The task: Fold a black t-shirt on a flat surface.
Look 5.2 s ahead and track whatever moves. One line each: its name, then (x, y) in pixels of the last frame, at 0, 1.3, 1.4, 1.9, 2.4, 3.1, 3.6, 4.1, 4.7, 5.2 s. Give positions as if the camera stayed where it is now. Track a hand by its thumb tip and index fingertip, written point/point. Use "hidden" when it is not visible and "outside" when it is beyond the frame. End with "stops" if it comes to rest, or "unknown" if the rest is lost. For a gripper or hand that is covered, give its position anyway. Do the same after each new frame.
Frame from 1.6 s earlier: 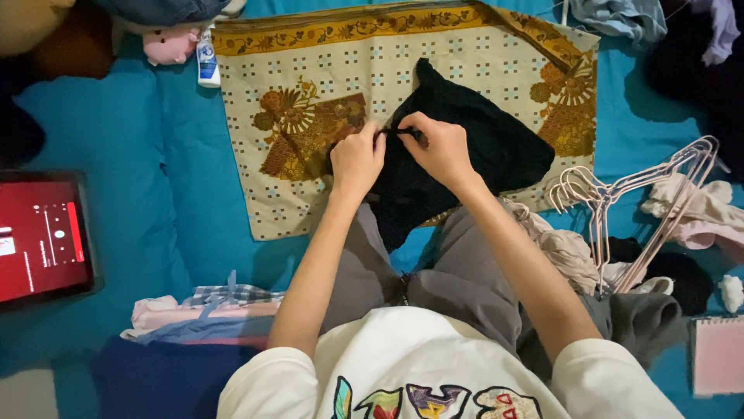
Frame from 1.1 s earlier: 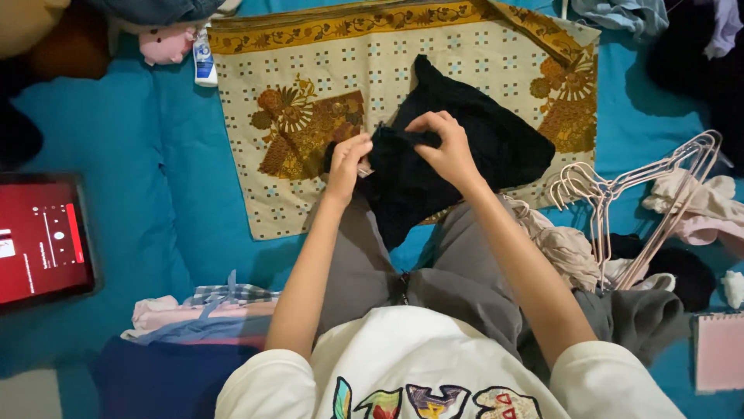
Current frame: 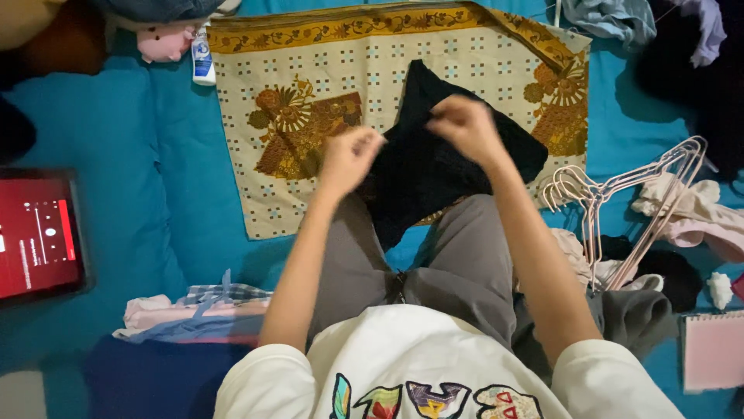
black t-shirt: (439, 151) (430, 121) (411, 84) (398, 102) (353, 130) (365, 110) (354, 105) (358, 107) (418, 111) (410, 104)
left hand: (379, 142)/(376, 140) (292, 90)/(305, 79) (254, 43)/(263, 22) (186, 107)/(199, 92) (191, 153)/(205, 133) (274, 141)/(274, 130) (383, 134)/(373, 143) (369, 160)/(362, 143) (282, 142)/(273, 129) (402, 149)/(411, 126)
right hand: (435, 128)/(437, 120) (535, 44)/(545, 31) outside (638, 34)/(630, 36) (604, 109)/(591, 96) (559, 99)/(548, 102) (386, 168)/(396, 157) (460, 107)/(460, 105) (692, 59)/(666, 43) (432, 152)/(404, 115)

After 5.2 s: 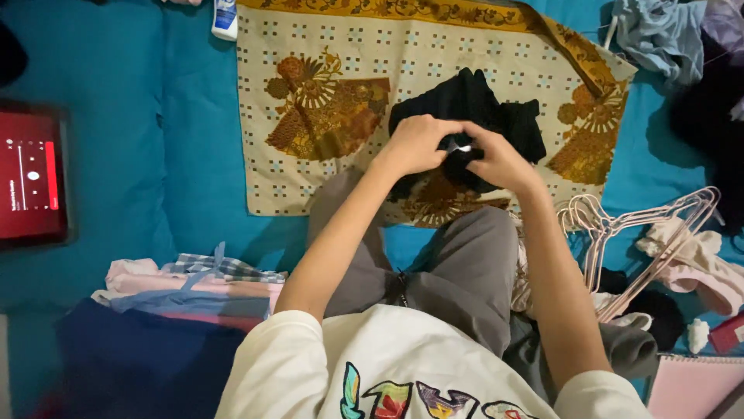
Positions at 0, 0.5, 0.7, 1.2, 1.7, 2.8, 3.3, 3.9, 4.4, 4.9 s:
black t-shirt: (465, 109) (467, 128) (480, 121) (494, 122) (486, 128) (453, 105) (452, 94) (450, 78) (466, 53) (453, 22)
left hand: (445, 151)/(459, 131) (376, 156)/(374, 151) (338, 143)/(341, 137) (332, 88)/(329, 74) (313, 106)/(308, 100) outside unknown
right hand: (475, 161)/(457, 118) (547, 129)/(532, 101) (568, 129)/(559, 99) (586, 131)/(580, 103) (558, 140)/(548, 111) unknown

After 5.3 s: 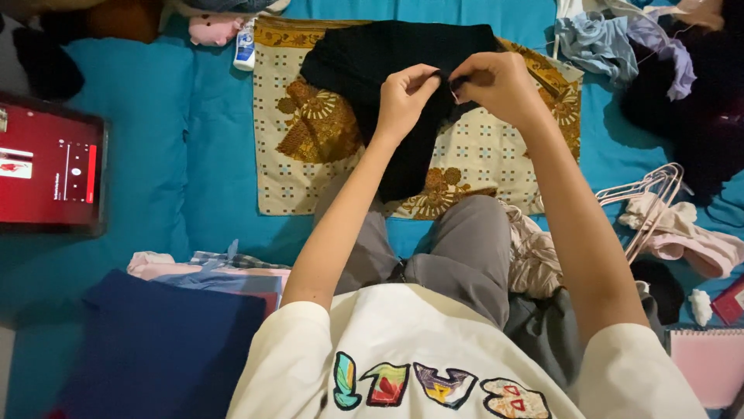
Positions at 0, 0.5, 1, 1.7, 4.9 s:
black t-shirt: (401, 68) (385, 80) (410, 77) (431, 81) outside
left hand: (436, 78)/(438, 76) (450, 85)/(435, 62) (388, 160)/(376, 143) (365, 143)/(371, 137) (200, 33)/(200, 5)
right hand: (465, 86)/(457, 75) (447, 75)/(453, 72) outside (598, 32)/(606, 16) outside

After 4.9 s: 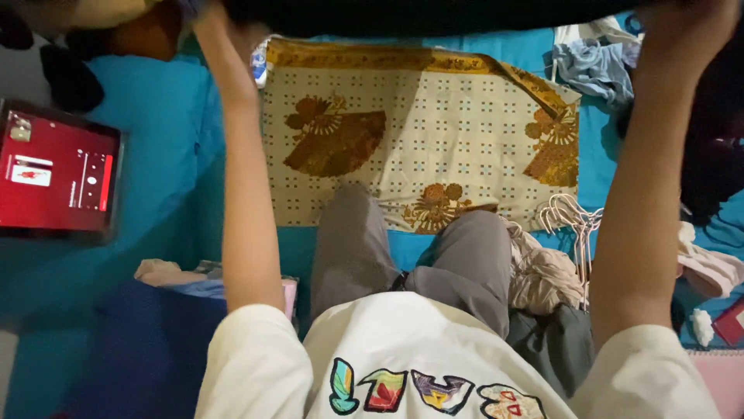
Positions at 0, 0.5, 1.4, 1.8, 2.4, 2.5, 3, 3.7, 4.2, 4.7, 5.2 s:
black t-shirt: (430, 14) (406, 156) (404, 152) (416, 184) (438, 174) (438, 175) (444, 192) (435, 195) (449, 211) (453, 214) (407, 182)
left hand: (229, 54)/(231, 31) (356, 209)/(349, 223) (383, 186)/(372, 184) (371, 182)/(373, 181) (356, 133)/(353, 127) (384, 132)/(383, 121) (448, 155)/(455, 155) (406, 184)/(402, 194) (428, 205)/(423, 210) (408, 189)/(401, 192) (311, 140)/(318, 139)
right hand: outside (507, 199)/(506, 194) (401, 224)/(394, 219) (494, 269)/(482, 268) (587, 208)/(575, 200) (532, 209)/(520, 199) (457, 174)/(455, 148) (477, 271)/(465, 267) (512, 287)/(496, 284) (551, 288)/(530, 291) (586, 229)/(573, 222)

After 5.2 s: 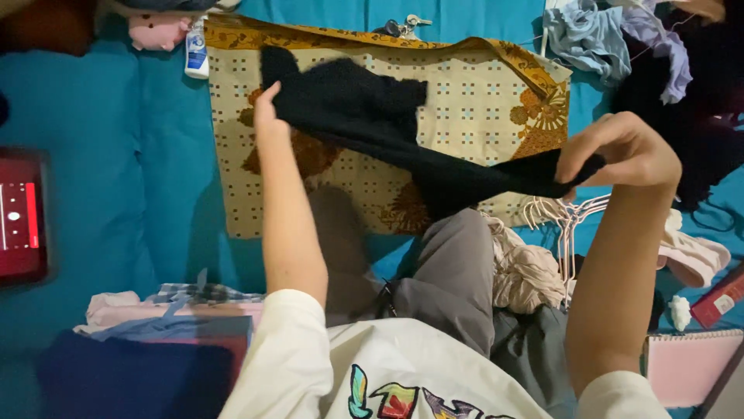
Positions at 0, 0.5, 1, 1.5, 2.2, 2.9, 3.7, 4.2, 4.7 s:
black t-shirt: (389, 130) (382, 146) (407, 148) (413, 150) (410, 126) (442, 92) (437, 44) (419, 76) outside
left hand: (276, 81)/(284, 79) (261, 112)/(266, 120) (408, 94)/(409, 89) (422, 105)/(427, 91) (357, 129)/(353, 131) (339, 79)/(337, 77) outside outside unknown
right hand: (586, 183)/(573, 176) (576, 178)/(561, 171) (436, 139)/(426, 128) (437, 104)/(430, 82) (448, 71)/(449, 54) (564, 15)/(568, 3) outside (578, 15)/outside outside

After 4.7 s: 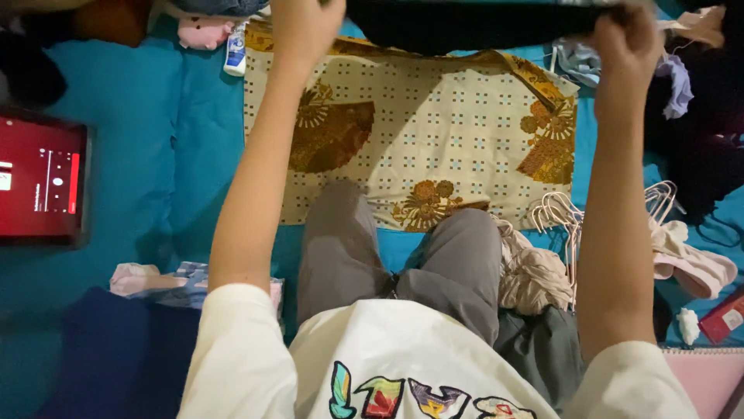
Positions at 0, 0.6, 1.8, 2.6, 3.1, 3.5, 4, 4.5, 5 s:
black t-shirt: (459, 26) (416, 135) (404, 118) (411, 127) (425, 111) stops
right hand: (604, 28)/(602, 16) (489, 171)/(487, 167) (449, 98)/(477, 76) (451, 119)/(476, 117) (480, 93)/(495, 77) (514, 58)/(525, 40) (553, 69)/(560, 51) (560, 83)/(562, 66) (561, 83)/(559, 65)

